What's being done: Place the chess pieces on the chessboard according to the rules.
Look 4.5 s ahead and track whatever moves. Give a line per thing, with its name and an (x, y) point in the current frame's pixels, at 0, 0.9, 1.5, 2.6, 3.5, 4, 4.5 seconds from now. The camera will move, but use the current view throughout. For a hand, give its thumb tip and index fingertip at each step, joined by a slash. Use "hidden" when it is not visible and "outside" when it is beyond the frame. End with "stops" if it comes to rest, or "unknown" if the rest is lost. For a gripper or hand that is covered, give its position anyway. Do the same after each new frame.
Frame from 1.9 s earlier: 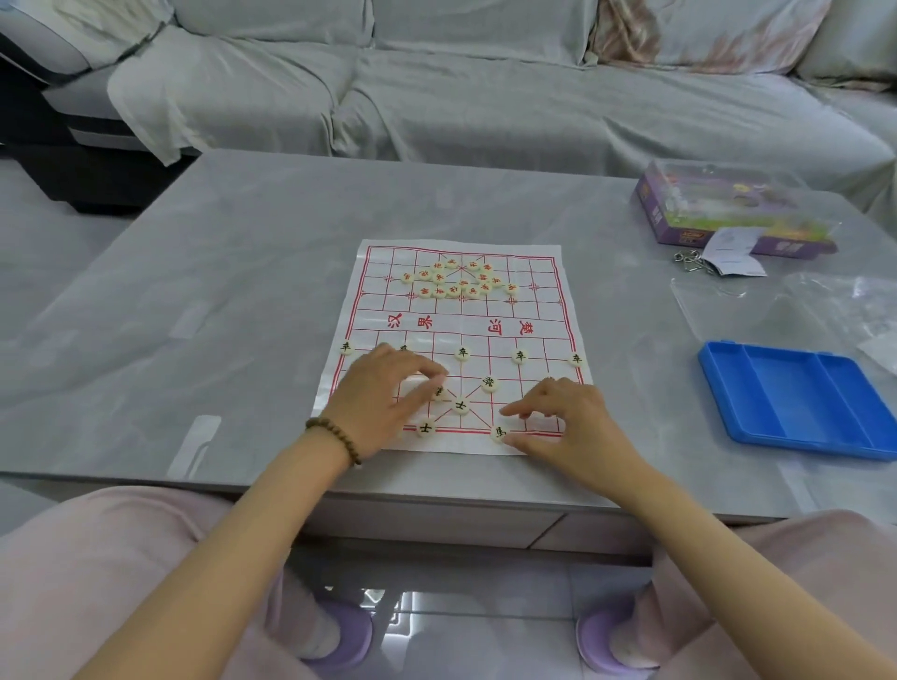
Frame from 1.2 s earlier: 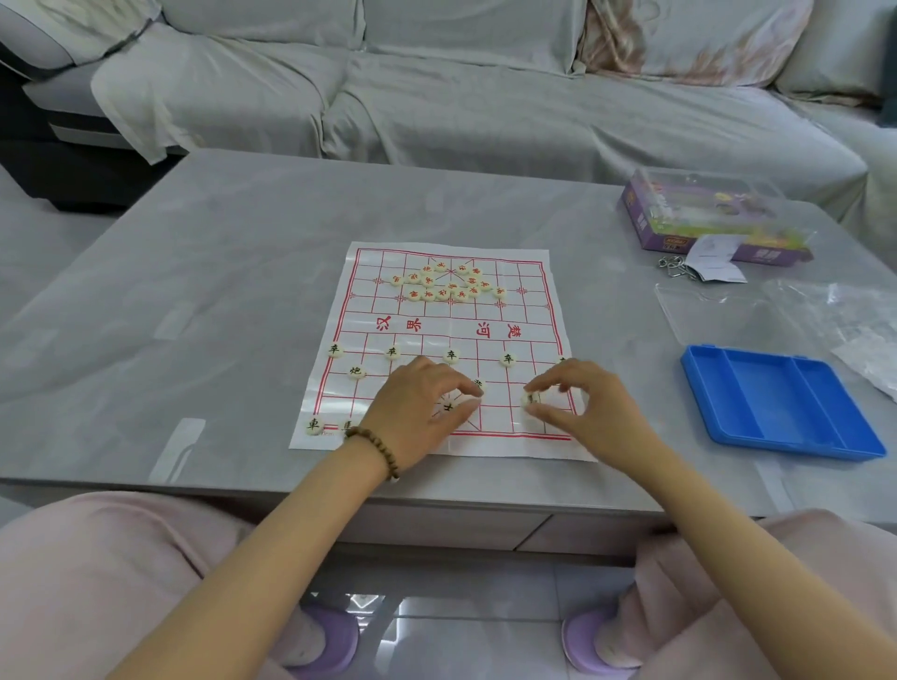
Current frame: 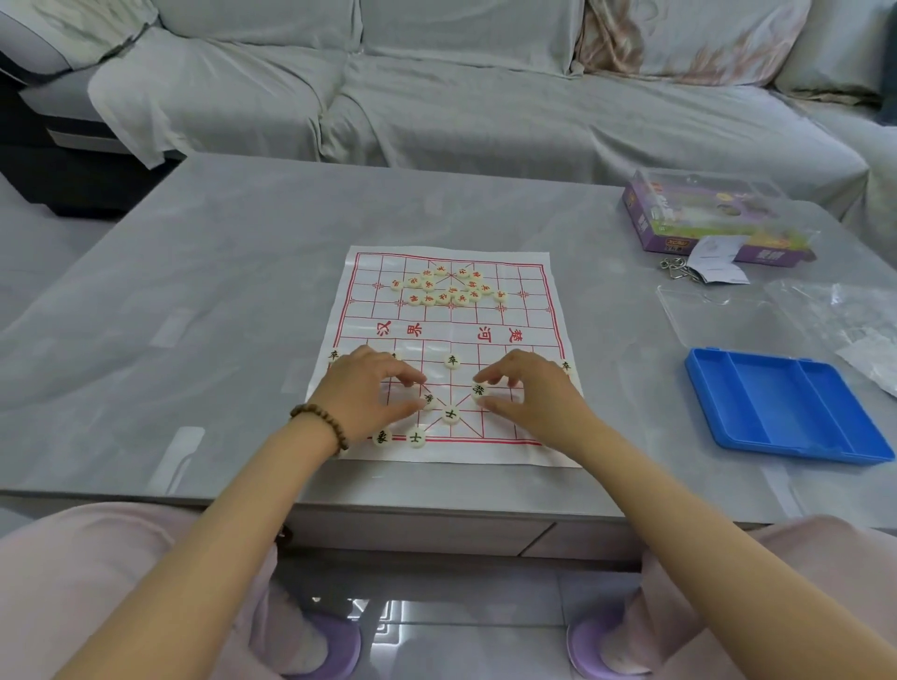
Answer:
black general chess piece: (478, 390) (459, 447) (453, 436) hidden hidden (453, 437) (453, 437)
black elephant chess piece: (426, 397) (408, 399) (413, 401) (520, 437) stops
left hand: (428, 394)/(428, 372) (418, 400)/(415, 384) (422, 403)/(418, 384) (531, 438)/(531, 406) (534, 440)/(522, 421) (470, 377)/(466, 375) (429, 389)/(430, 390)
right hand: (475, 395)/(473, 377) (445, 455)/(448, 435) (450, 442)/(445, 428) (553, 419)/(548, 412) (548, 441)/(543, 425) (519, 409)/(517, 399) (453, 407)/(450, 397)

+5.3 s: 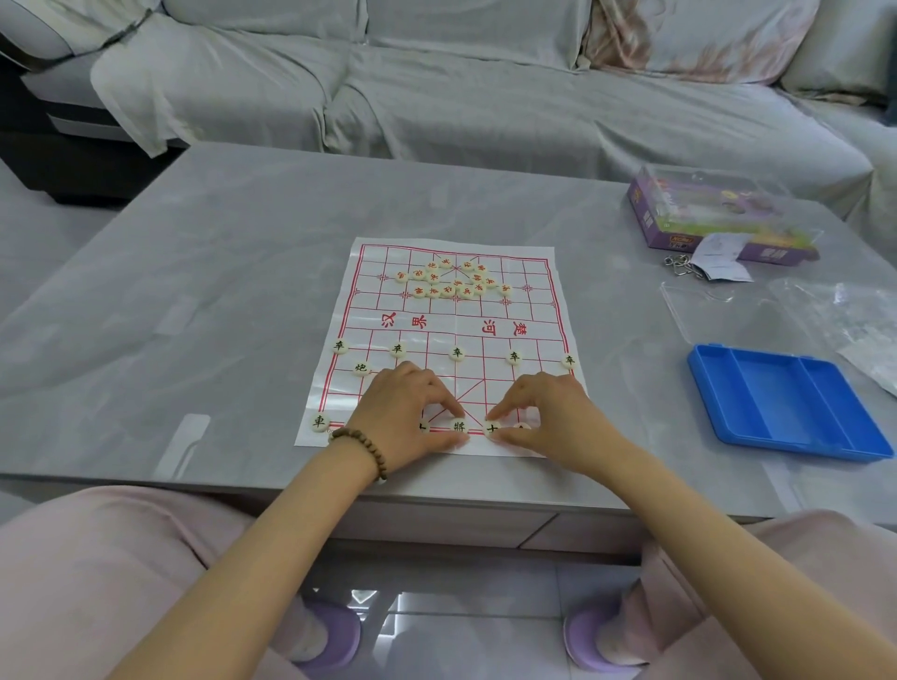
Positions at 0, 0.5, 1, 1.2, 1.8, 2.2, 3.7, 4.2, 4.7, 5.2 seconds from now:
red soldier chess piece: hidden hidden hidden hidden (465, 282) (465, 280) (551, 299) (555, 299) hidden hidden
left hand: (474, 426)/(467, 406) (474, 427)/(467, 405) (460, 410)/(455, 387) (433, 348)/(428, 330) (456, 302)/(445, 254) (456, 286)/(448, 242) (510, 301)/(521, 292) (510, 301)/(519, 291) (459, 263)/(462, 255) (474, 312)/(478, 278)
right hand: (489, 426)/(484, 412) (487, 426)/(480, 413) (492, 409)/(488, 391) (498, 365)/(495, 352) (473, 293)/(470, 290) (463, 286)/(465, 278) (543, 307)/(547, 292) (551, 307)/(548, 291) (497, 265)/(504, 259) (502, 305)/(498, 296)

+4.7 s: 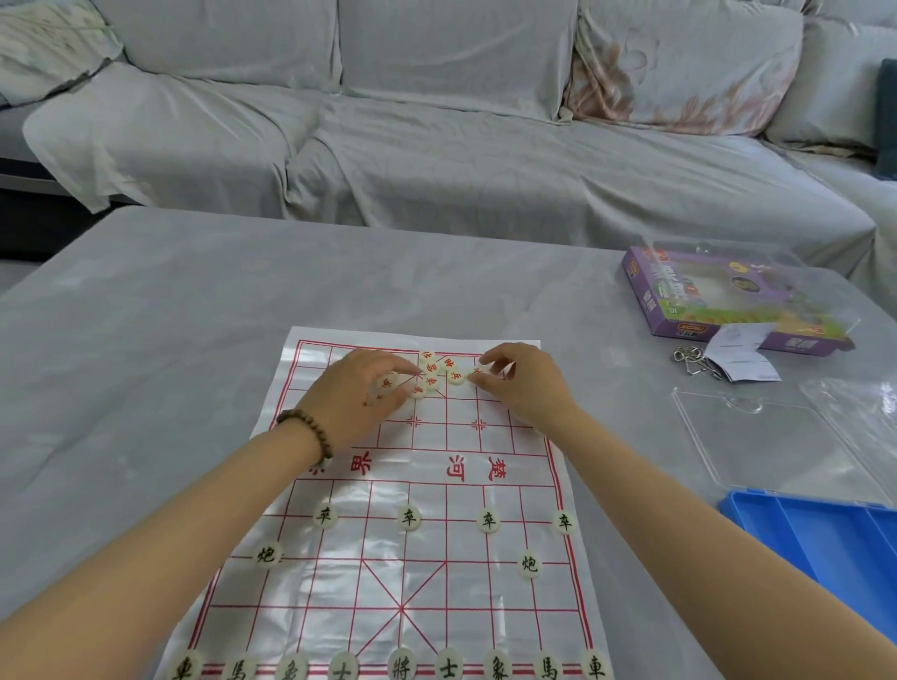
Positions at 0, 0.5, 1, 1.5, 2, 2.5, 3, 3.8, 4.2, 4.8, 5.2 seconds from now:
red soldier chess piece: (478, 372) (480, 423) stops
red soldier chess piece: (455, 376) (455, 376) (455, 376) (459, 389) (418, 425) (410, 419) stops
red soldier chess piece: hidden hidden hidden hidden hidden hidden hidden hidden (397, 376) (341, 410) (344, 426)
left hand: (416, 380)/(423, 363) (436, 445)/(444, 390) (436, 440)/(441, 385) (401, 419)/(405, 377) (379, 426)/(378, 384) (369, 414)/(374, 381) (359, 407)/(359, 371) (401, 376)/(391, 359) (376, 348)/(359, 340) (298, 399)/(317, 374) (286, 402)/(314, 371)
right hand: (469, 370)/(478, 359) (474, 429)/(470, 415) (471, 410)/(467, 398) (452, 393)/(450, 382) (409, 430)/(410, 411) (470, 370)/(455, 350) (447, 367)/(434, 342) (413, 369)/(414, 363) (391, 371)/(402, 364) (332, 415)/(332, 399) (321, 428)/(341, 407)

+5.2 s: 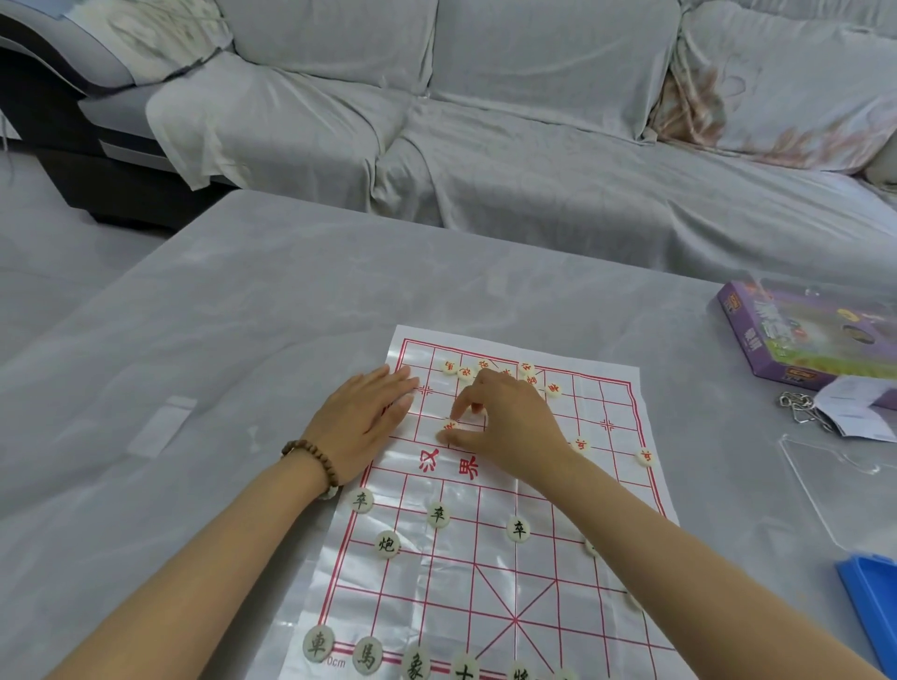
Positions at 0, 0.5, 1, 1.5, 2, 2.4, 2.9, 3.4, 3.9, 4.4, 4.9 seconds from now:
red soldier chess piece: hidden hidden hidden (504, 373) (396, 397) (389, 410) (385, 407) hidden hidden hidden hidden
left hand: (413, 399)/(420, 369) (425, 390)/(421, 361) (472, 370)/(467, 349) (519, 375)/(516, 356) (416, 406)/(400, 389) (393, 419)/(390, 396) (397, 414)/(391, 387) (498, 399)/(488, 380) (497, 368)/(485, 375) (491, 407)/(482, 386) (511, 378)/(503, 361)
right hand: (432, 428)/(446, 409) (458, 395)/(457, 371) (523, 357)/(520, 347) (553, 366)/(551, 359) (490, 377)/(489, 369) (461, 392)/(459, 384) (496, 374)/(494, 365) (528, 400)/(529, 393) (514, 438)/(506, 416) (514, 412)/(516, 392) (549, 393)/(548, 377)

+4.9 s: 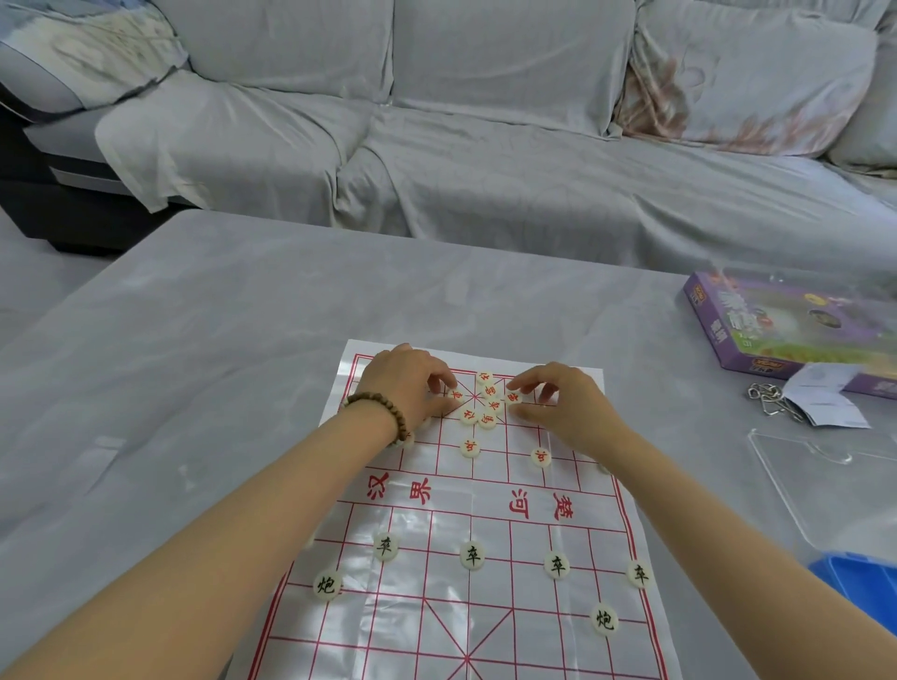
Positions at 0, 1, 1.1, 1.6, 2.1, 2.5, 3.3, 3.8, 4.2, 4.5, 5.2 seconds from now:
red chariot chess piece: hidden hidden hidden (458, 383) (591, 397) (589, 390) stops
left hand: (466, 391)/(459, 373) (438, 411)/(434, 395) (442, 401)/(444, 386) (443, 373)/(442, 361) (510, 385)/(509, 372) (527, 390)/(525, 373) (414, 392)/(411, 367) (442, 402)/(440, 381) (455, 399)/(453, 380) (460, 412)/(458, 383) (435, 372)/(432, 361)
right hand: (508, 403)/(506, 386) (486, 406)/(488, 395) (482, 404)/(485, 391) (455, 382)/(459, 369) (581, 395)/(593, 385) (583, 388)/(588, 380) (486, 375)/(488, 365) (481, 389)/(482, 381) (477, 415)/(477, 402) (478, 411)/(481, 400) (488, 387)/(486, 373)

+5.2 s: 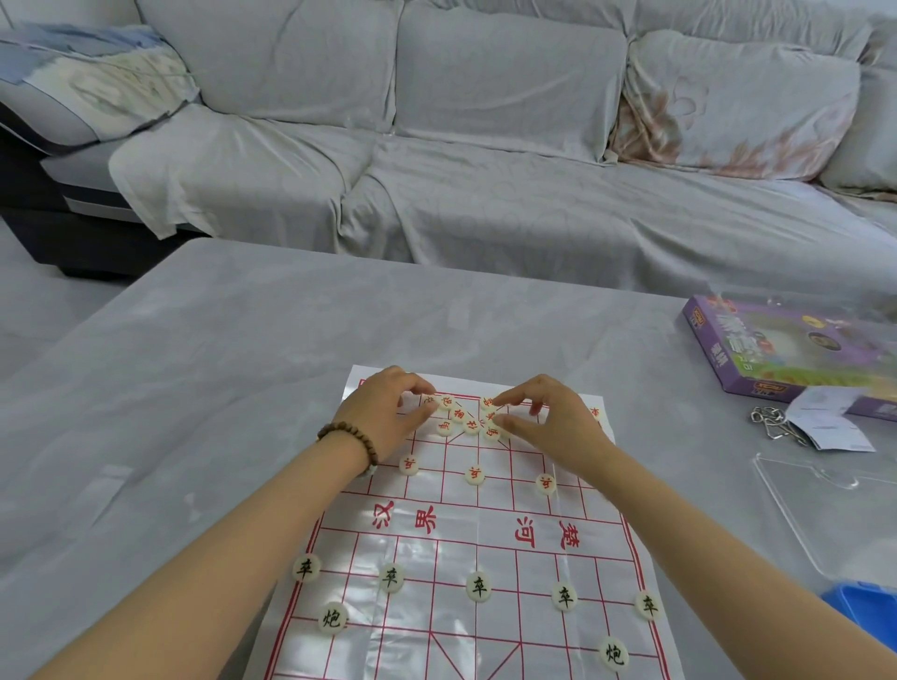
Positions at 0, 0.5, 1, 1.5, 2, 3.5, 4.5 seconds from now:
red cannon chess piece: (430, 402) (430, 402) (414, 398) (375, 424) (377, 434) stops
red cannon chess piece: (488, 404) (488, 404) (488, 404) (488, 404) (454, 401) (554, 395) (572, 455)
left hand: (439, 398)/(437, 386) (448, 430)/(431, 382) (424, 397)/(419, 386) (392, 426)/(382, 408) (389, 438)/(385, 417) (558, 387)/(552, 394) (539, 442)/(530, 404)
right hand: (492, 413)/(490, 399) (488, 400)/(487, 390) (488, 394)/(486, 390) (450, 396)/(447, 393) (458, 396)/(455, 395) (560, 385)/(555, 383) (567, 456)/(566, 444)

